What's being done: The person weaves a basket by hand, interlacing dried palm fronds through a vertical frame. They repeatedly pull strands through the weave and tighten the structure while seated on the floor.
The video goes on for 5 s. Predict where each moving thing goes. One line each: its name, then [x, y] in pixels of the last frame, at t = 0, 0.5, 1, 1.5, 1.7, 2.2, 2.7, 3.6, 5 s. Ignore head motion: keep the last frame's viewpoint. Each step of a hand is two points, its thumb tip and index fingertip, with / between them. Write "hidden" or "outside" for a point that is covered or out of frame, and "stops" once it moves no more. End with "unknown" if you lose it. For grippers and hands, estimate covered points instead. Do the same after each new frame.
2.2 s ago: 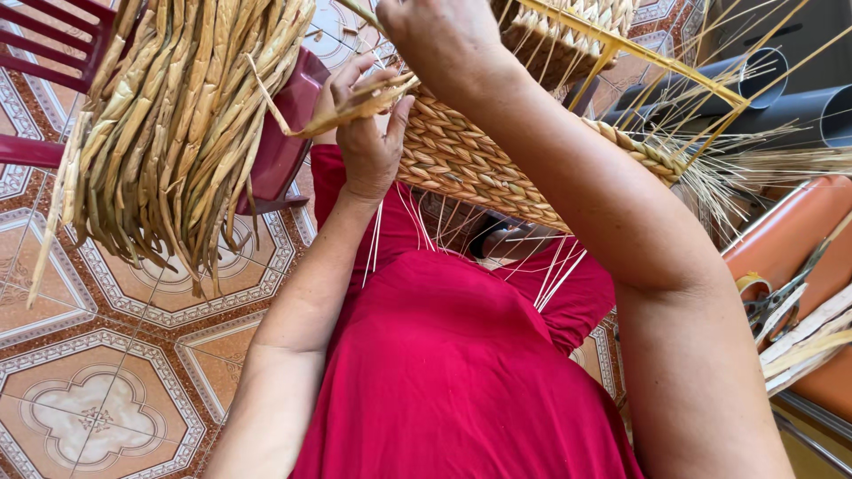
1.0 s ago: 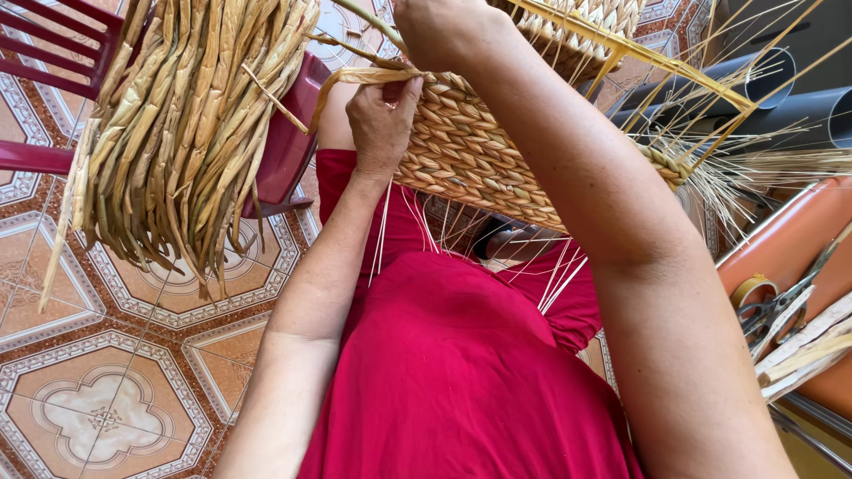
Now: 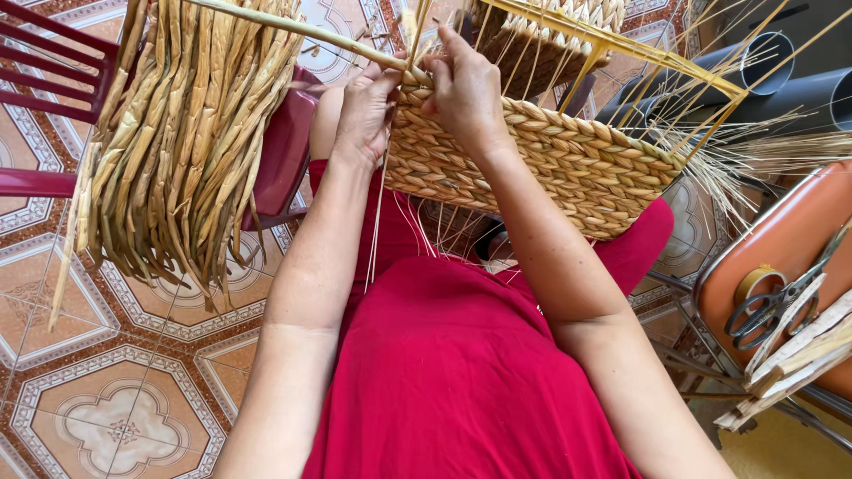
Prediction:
flat tan dried strand: [415, 77] [435, 44] [448, 123] [460, 134] [418, 120] [442, 124] [424, 191] [418, 188] [527, 58]
greenish-tan dried strand: [300, 28] [358, 23] [484, 144] [533, 95] [516, 85] [469, 61] [418, 34] [463, 135] [453, 92]
left hand: [407, 56]/[414, 44] [405, 41]/[415, 54] [410, 73]/[413, 64] [408, 72]/[421, 61] [384, 71]/[395, 55] [372, 59]/[376, 50] [409, 61]/[407, 53] [433, 50]/[441, 50] [433, 61]/[429, 57]
right hand: [430, 56]/[438, 14] [426, 49]/[443, 13] [460, 143]/[463, 112] [489, 181]/[494, 171] [444, 182]/[435, 144] [509, 151]/[478, 164] [438, 74]/[432, 51] [478, 95]/[494, 94] [453, 123]/[446, 101]

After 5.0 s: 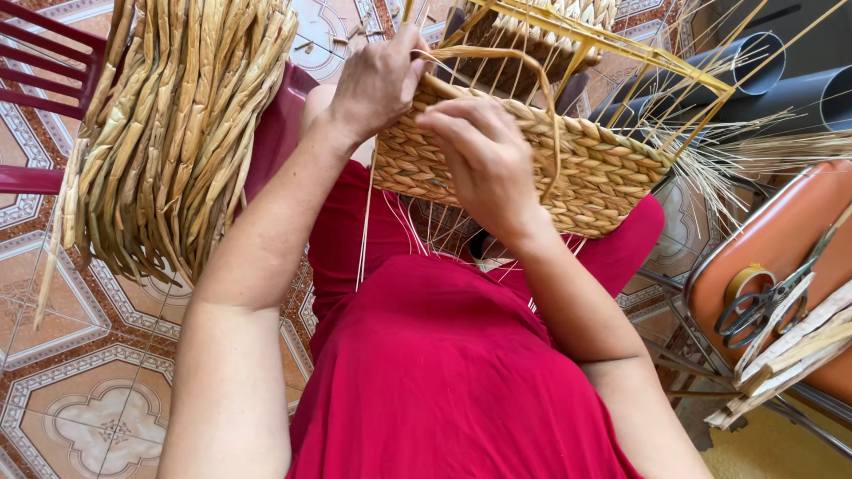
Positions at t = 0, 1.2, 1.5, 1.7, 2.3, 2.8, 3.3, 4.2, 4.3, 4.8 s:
flat tan dried strand: [519, 57] [535, 74] [590, 79] [573, 91] [520, 125] [573, 155] [479, 130] [552, 166] [577, 153] [527, 62]
greenish-tan dried strand: [446, 90] [455, 164] [454, 165] [454, 163] [468, 156] [527, 56] [528, 63] [533, 116] [462, 94] [505, 111]
left hand: [425, 59]/[421, 55] [427, 68]/[431, 72] [434, 78]/[438, 73] [435, 60]/[443, 64] [443, 53]/[438, 41] [444, 66]/[439, 65] [444, 63]/[443, 62] [445, 54]/[447, 41] [442, 71]/[455, 67] [457, 66]/[450, 65]
right hand: [443, 121]/[435, 99] [609, 29]/[616, 11] [476, 88]/[499, 66] [458, 87]/[488, 82] [540, 159]/[533, 115] [484, 74]/[480, 35] [487, 88]/[503, 46] [459, 115]/[470, 116] [470, 99]/[475, 102] [572, 100]/[594, 84]

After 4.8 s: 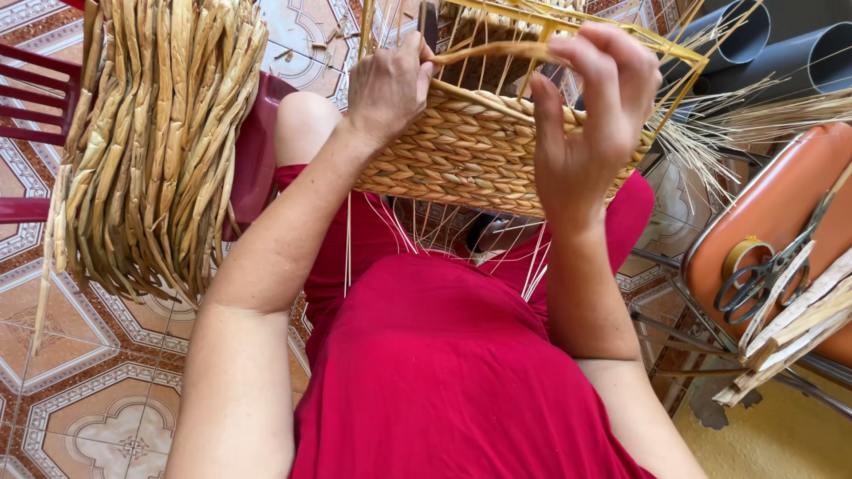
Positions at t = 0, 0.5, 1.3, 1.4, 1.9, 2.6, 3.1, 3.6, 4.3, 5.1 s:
flat tan dried strand: [499, 49] [501, 102] [506, 120] [484, 143] [512, 46] [500, 114] [460, 91] [528, 110] [461, 108] [463, 119]
greenish-tan dried strand: [486, 101] [473, 133] [447, 138] [439, 136] [450, 133] [447, 153] [452, 148] [454, 132] [456, 67] [480, 95]
left hand: [433, 60]/[427, 59] [429, 62]/[432, 49] [435, 58]/[430, 46] [433, 56]/[429, 48] [433, 60]/[433, 51] [444, 66]/[441, 68] [447, 59]/[450, 59] [444, 60]/[441, 44] [443, 73]/[446, 70] [457, 85]/[461, 77]
right hand: [542, 84]/[561, 66] [483, 17]/[480, 20] [502, 153]/[474, 148] [490, 174]/[459, 176] [474, 115]/[471, 82] [512, 72]/[529, 41] [465, 91]/[490, 94] [464, 155]/[448, 138] [460, 73]/[465, 57] [496, 106]/[512, 97]

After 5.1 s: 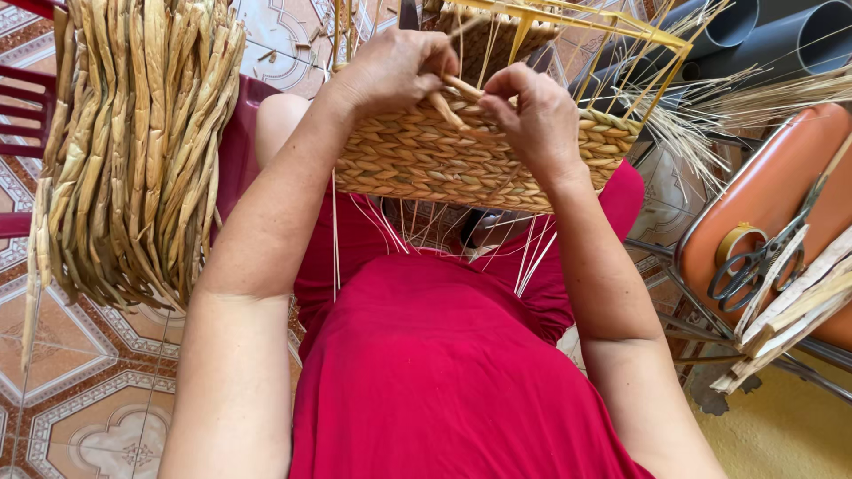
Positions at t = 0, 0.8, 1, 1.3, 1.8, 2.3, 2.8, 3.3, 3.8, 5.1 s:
flat tan dried strand: [450, 114] [462, 87] [490, 53] [493, 35] [517, 33] [604, 145] [526, 130] [513, 113] [526, 148] [482, 129]
greenish-tan dried strand: [466, 89] [479, 90] [482, 90] [459, 142] [464, 136] [469, 131] [461, 132] [467, 127] [498, 69] [525, 121]
left hand: [442, 80]/[446, 72] [447, 84]/[452, 71] [456, 64]/[453, 65] [451, 67]/[445, 63] [453, 81]/[453, 74] [449, 70]/[451, 74] [468, 67]/[473, 72] [447, 36]/[450, 35] [480, 78]/[477, 71] [326, 37]/[337, 25]
right hand: [483, 100]/[499, 90] [480, 76]/[471, 72] [515, 80]/[511, 68] [483, 78]/[503, 30] [464, 59]/[456, 45] [549, 97]/[526, 75] [536, 98]/[541, 101] [512, 118]/[525, 110] [515, 82]/[515, 50] [545, 125]/[543, 122]

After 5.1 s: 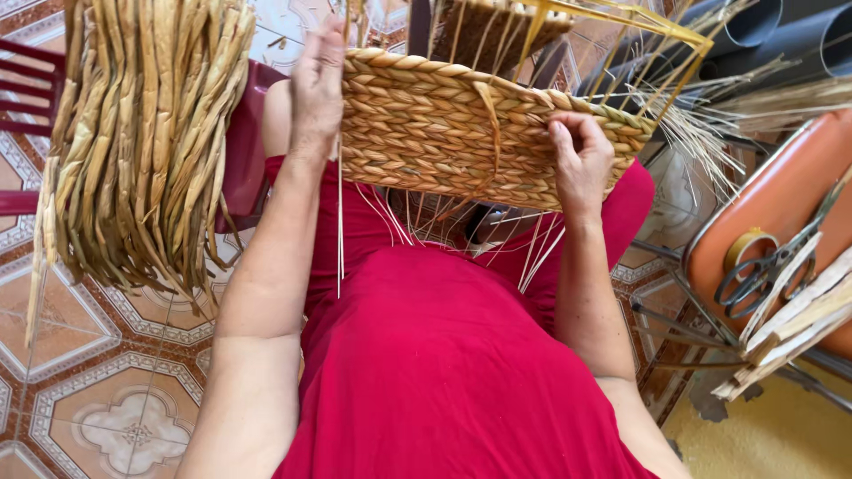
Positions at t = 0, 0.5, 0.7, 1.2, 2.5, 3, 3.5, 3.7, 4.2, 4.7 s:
woven basket on yellow frame: [490, 120] [499, 107] [505, 108] [510, 103] [485, 125] stops
long golden dried strand: hidden hidden hidden hidden [639, 271] [600, 177] [601, 198] [614, 191] [600, 182] [586, 174]
left hand: [336, 23]/[348, 11] [369, 31]/[384, 28] [255, 29]/[252, 16] [199, 73]/[176, 69] [467, 154]/[472, 146] [494, 125]/[486, 123] [487, 131]/[481, 119] [464, 107]/[466, 97] [472, 80]/[465, 78] [469, 91]/[466, 88]
right hand: [556, 122]/[554, 119] [558, 138]/[554, 136] [583, 148]/[578, 144] [580, 152]/[576, 149] unknown

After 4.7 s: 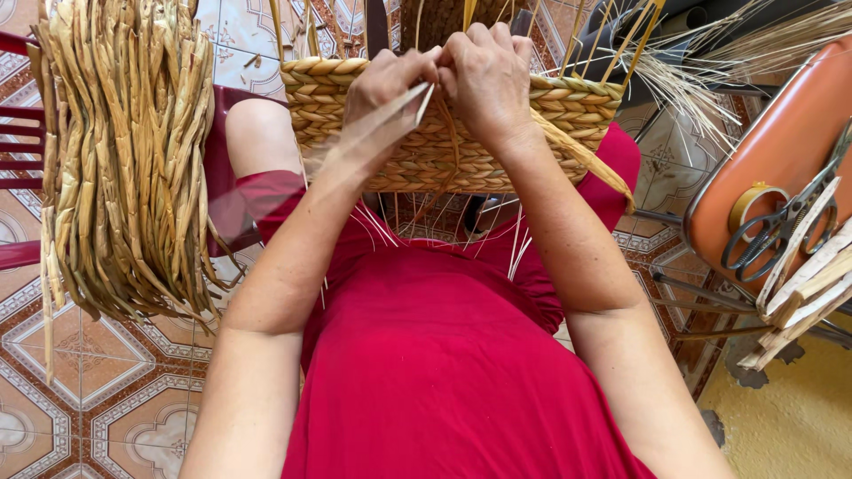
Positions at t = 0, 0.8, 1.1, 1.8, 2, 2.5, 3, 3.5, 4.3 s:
flat tan dried strand: [453, 133] [432, 11] [500, 24] [445, 3] [424, 6] [443, 10] [538, 36] [537, 100] hidden
long golden dried strand: [572, 146] [506, 114] [575, 161] [502, 112] [502, 112] [502, 112] [500, 118] [522, 135] [614, 124]
left hand: [436, 81]/[432, 77] [460, 63]/[455, 51] [457, 71]/[453, 72] [461, 33]/[459, 38] [468, 38]/[464, 36] [465, 42]/[463, 41] [458, 57]/[457, 58] [444, 77]/[468, 61] [479, 51]/[476, 46]
right hand: [439, 64]/[450, 58] [493, 43]/[495, 46] [478, 56]/[487, 35] [480, 9]/outside [475, 10]/outside [459, 29]/outside [522, 66]/[510, 61] [575, 116]/[574, 115] [508, 74]/[504, 69]

